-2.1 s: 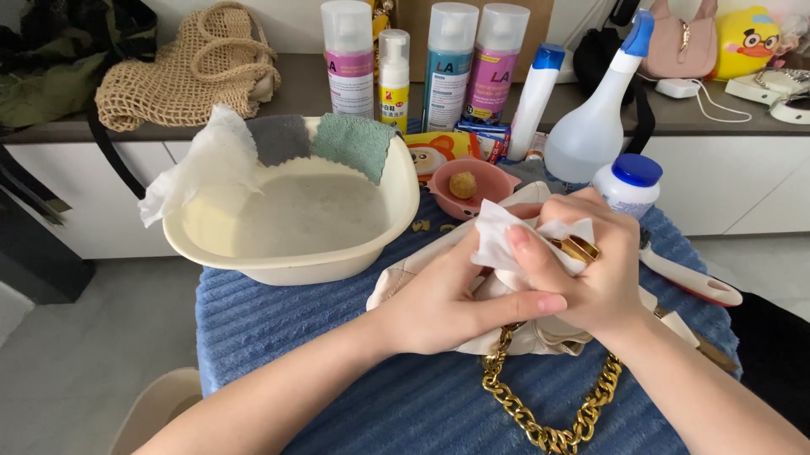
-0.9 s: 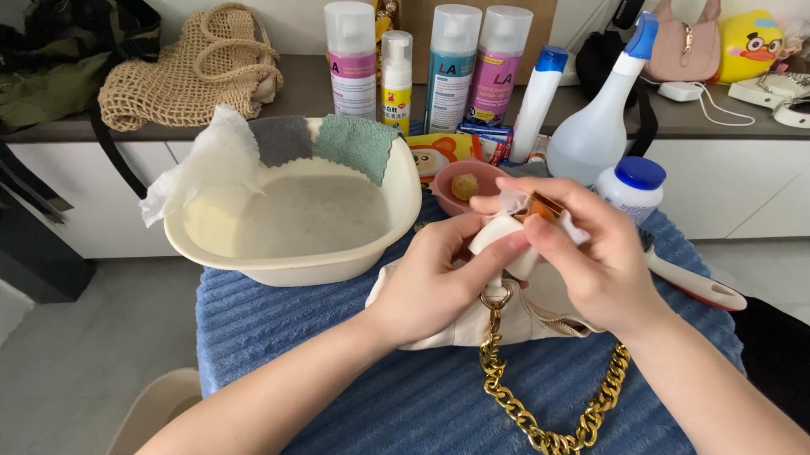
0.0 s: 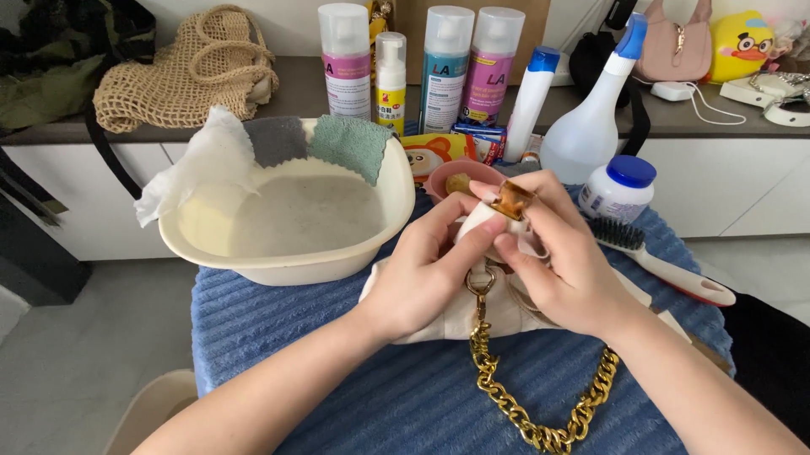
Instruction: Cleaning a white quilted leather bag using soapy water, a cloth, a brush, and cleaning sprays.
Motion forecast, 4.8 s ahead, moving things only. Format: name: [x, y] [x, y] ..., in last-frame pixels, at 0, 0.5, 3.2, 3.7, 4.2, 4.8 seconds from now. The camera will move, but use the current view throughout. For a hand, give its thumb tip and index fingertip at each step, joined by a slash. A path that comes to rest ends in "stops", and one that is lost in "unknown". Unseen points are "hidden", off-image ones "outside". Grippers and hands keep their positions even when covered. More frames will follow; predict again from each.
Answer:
white quilted leather bag with gold chain: [494, 291] [481, 300] [472, 342] [472, 342] [472, 342] [459, 322]
white wet wipe: [532, 238] [575, 359] [538, 336] [551, 336] [573, 358] [660, 279]
left hand: [497, 224]/[498, 232] [427, 393]/[432, 372] unknown
right hand: [498, 236]/[476, 187] [526, 389]/[496, 331] [519, 409]/[502, 342] [531, 430]/[511, 354] [624, 376]/[574, 356] [696, 247]/[684, 250]

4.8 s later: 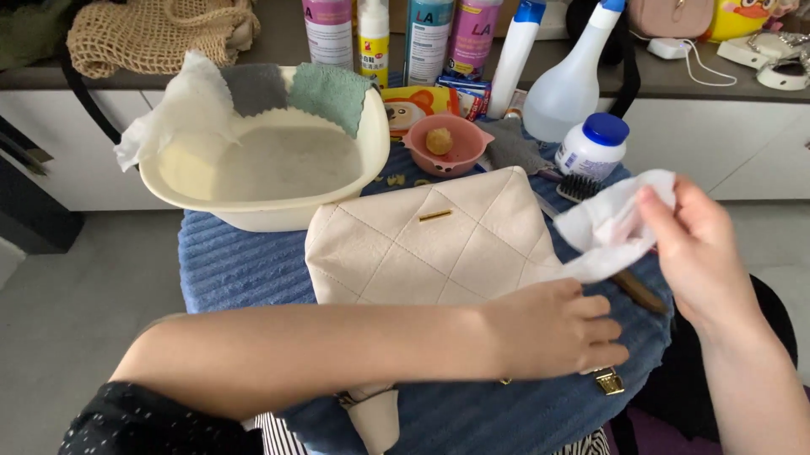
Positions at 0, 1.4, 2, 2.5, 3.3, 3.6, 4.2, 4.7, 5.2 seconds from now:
white quilted leather bag with gold chain: [430, 265] [391, 268] [391, 269] [385, 262] [395, 271] [393, 273] [397, 272] [394, 273] [404, 270]
white wet wipe: [610, 225] [496, 142] [510, 137] [493, 148] [524, 172] [523, 168] [526, 172] [538, 149] [565, 330]
left hand: [581, 349]/[621, 350] [494, 175]/[486, 171] [500, 183]/[492, 177] [502, 187]/[510, 188] [473, 265]/[496, 195] [450, 228]/[465, 212] [460, 248]/[482, 236] [460, 247]/[483, 244] [465, 277]/[486, 280]
right hand: [643, 196]/[634, 199] [489, 173]/[493, 146] [505, 175]/[506, 129] [502, 171]/[514, 161] [546, 129]/[556, 157] [548, 131]/[559, 153] [544, 138]/[556, 164] [594, 121]/[584, 148] [484, 178]/[484, 190]

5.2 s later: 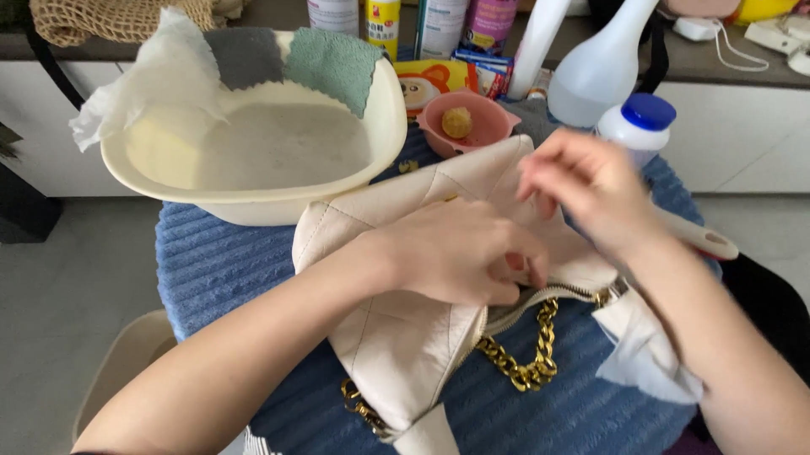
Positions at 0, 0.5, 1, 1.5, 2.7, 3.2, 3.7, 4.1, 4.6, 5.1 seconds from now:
white quilted leather bag with gold chain: [430, 278] [427, 278] [412, 288] [433, 279] [439, 273] [439, 273] [439, 273] [439, 273] [459, 281] [500, 297]
white wet wipe: [648, 364] [712, 362] [502, 252] [517, 203] [374, 234] hidden [114, 388] outside hidden hidden
left hand: [511, 291]/[534, 293] [506, 279]/[528, 287] [495, 177]/[501, 174] [465, 167]/[465, 166] [368, 224]/[358, 245] outside/[20, 350] [142, 378]/[148, 390] [19, 324]/[32, 309] [448, 222]/[453, 186] [492, 206]/[511, 198]
right hand: [529, 167]/[529, 182] [701, 339]/[676, 314] [497, 292]/[478, 252] [515, 250]/[526, 224] [423, 220]/[421, 217] [329, 281]/[344, 307] [298, 312]/[276, 278] [301, 316]/[273, 277] [491, 198]/[472, 134] [573, 207]/[556, 195]

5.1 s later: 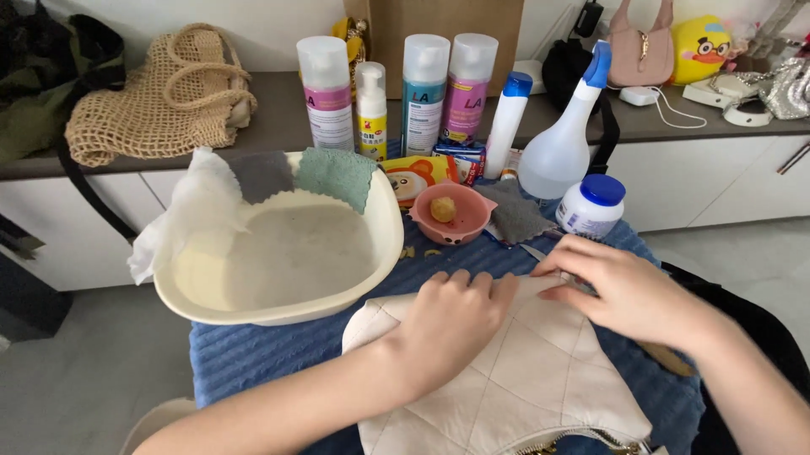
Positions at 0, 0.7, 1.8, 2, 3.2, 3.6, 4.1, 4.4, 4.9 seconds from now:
white quilted leather bag with gold chain: [500, 373] [503, 359] [504, 360] [477, 357] stops
blue and white Dove sachet: hidden hidden [504, 142] [489, 145] [470, 235] [471, 242] [469, 266] [452, 242] [356, 195]
gray cleaning cloth: [516, 212] [507, 206] [526, 212] [505, 224] stops
left hand: [483, 297]/[498, 291] [468, 299]/[486, 281] [501, 308]/[488, 277] [489, 255]/[461, 194] [452, 210]/[445, 214] [455, 214]/[448, 228] [472, 245]/[460, 247] [449, 224]/[446, 240] [480, 347]/[471, 343]
right hand: [551, 292]/[535, 281] [517, 201]/[517, 209] [514, 147]/[519, 161] [501, 151]/[506, 166] [475, 221]/[475, 226] [479, 221]/[484, 239] [478, 250]/[427, 210] [461, 221]/[453, 218] [326, 177]/[321, 182]

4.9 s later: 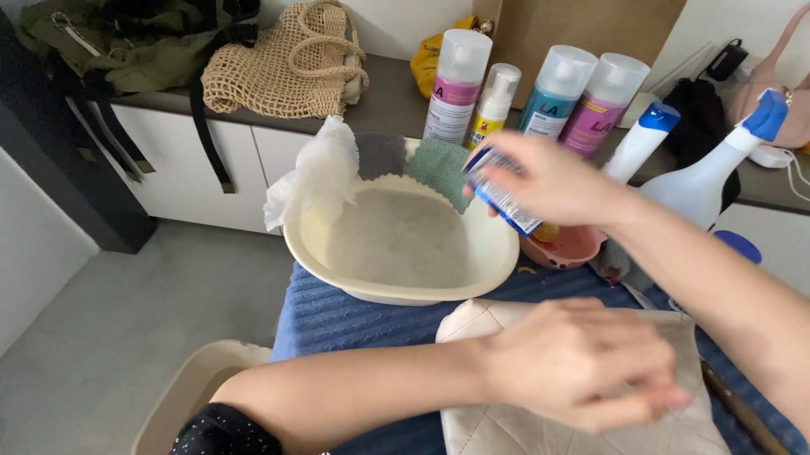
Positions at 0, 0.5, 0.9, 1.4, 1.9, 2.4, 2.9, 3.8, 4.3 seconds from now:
blue and white Dove sachet: [502, 193] [433, 212] [428, 208] [462, 224] [479, 226] [513, 164] [608, 183] hidden hidden
green cleaning cloth: [438, 169] [438, 169] [438, 169] [438, 169] [438, 169] [438, 169] [438, 169] [441, 156] [444, 236]
left hand: [675, 390]/[641, 380] [667, 383]/[642, 369] [668, 379]/[643, 367] [667, 379]/[642, 369] [667, 380]/[642, 368] [670, 377]/[634, 372] [676, 386]/[644, 377] [662, 381]/[635, 371] [664, 383]/[642, 366]
right hand: [479, 168]/[469, 172] [448, 210]/[444, 207] [462, 202]/[462, 214] [465, 206]/[460, 213] [472, 210]/[467, 213] [494, 159]/[483, 146] [582, 196]/[591, 172] [461, 140]/[464, 143] [453, 229]/[434, 240]

